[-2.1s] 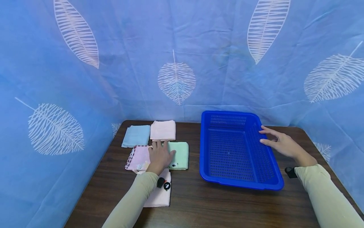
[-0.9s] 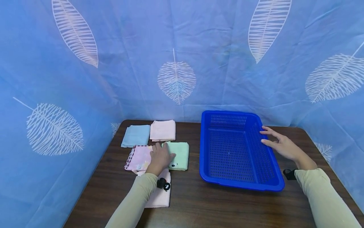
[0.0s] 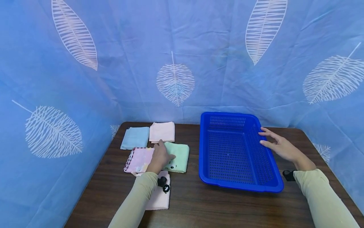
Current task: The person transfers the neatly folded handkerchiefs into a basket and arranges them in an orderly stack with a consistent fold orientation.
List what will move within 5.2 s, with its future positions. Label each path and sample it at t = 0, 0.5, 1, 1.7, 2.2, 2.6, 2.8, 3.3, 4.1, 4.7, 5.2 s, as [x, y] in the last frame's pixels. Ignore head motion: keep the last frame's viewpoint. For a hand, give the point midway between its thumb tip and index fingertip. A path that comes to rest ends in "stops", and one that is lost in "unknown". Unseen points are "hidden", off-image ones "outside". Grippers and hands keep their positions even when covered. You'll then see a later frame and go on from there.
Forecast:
folded mint green handkerchief: [176, 157] [176, 157] [176, 157] [174, 152] [174, 147] [173, 140] [174, 138] [176, 133] [189, 127] [204, 125] [210, 126]
left hand: [172, 149] [173, 152] [173, 150] [173, 144] [171, 139] [172, 133] [173, 131] [174, 125] [186, 121] [200, 118] [207, 118]

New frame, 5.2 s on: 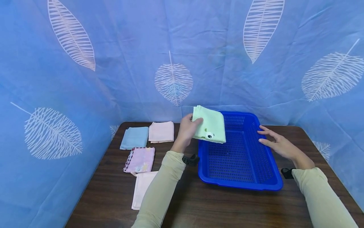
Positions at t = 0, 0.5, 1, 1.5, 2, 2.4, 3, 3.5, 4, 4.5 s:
folded mint green handkerchief: [209, 125] [215, 126] [220, 126] [223, 127] [228, 125] [232, 127] [232, 131] [231, 132] [233, 133] [232, 135]
left hand: [205, 117] [212, 117] [216, 118] [219, 120] [224, 119] [228, 119] [230, 125] [227, 128] [230, 129] [227, 131]

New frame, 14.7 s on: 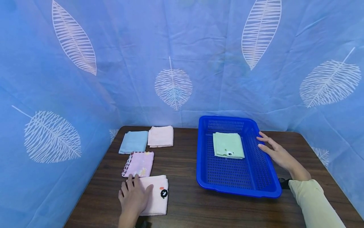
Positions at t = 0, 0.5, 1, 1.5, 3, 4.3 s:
left hand: [147, 181] [145, 185] [146, 187] [148, 187] [149, 189] [152, 185]

